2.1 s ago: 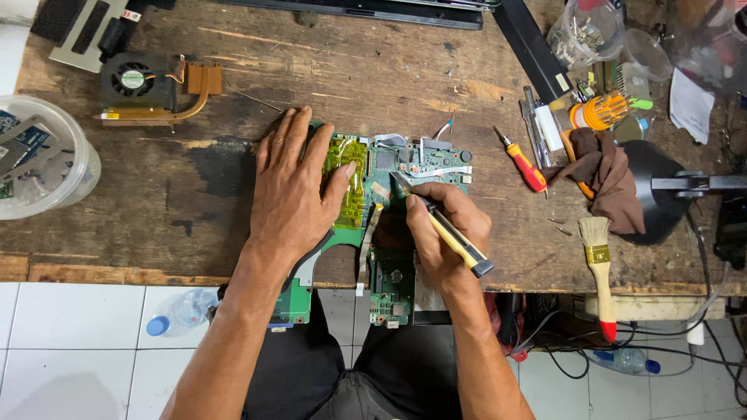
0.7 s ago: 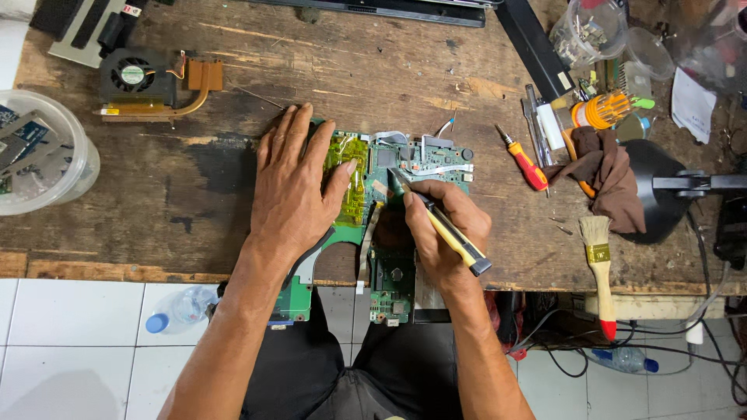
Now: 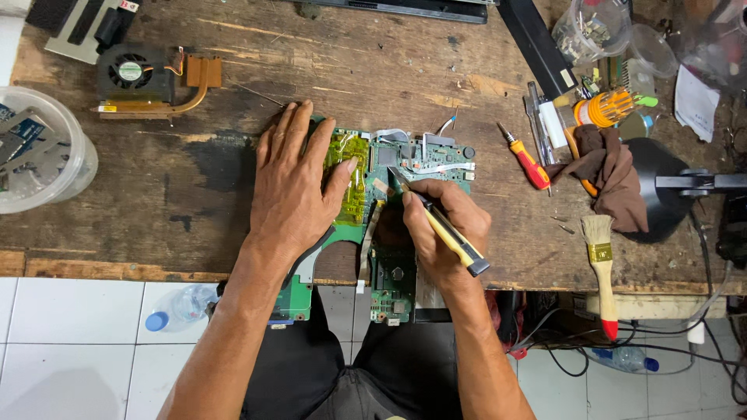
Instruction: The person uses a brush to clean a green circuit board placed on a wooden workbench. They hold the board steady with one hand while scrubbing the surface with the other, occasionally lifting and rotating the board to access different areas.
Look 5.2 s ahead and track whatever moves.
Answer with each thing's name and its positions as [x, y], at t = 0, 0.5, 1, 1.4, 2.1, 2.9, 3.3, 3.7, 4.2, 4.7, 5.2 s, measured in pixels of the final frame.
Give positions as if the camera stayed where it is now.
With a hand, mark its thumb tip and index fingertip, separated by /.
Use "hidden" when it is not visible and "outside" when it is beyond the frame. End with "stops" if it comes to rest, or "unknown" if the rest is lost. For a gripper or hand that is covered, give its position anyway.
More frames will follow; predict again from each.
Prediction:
right hand: [410, 193]/[410, 189] [407, 189]/[409, 183] [406, 190]/[408, 184] [406, 191]/[408, 184] [407, 187]/[416, 175] [403, 188]/[406, 180] [405, 186]/[407, 180] [409, 190]/[410, 185] stops

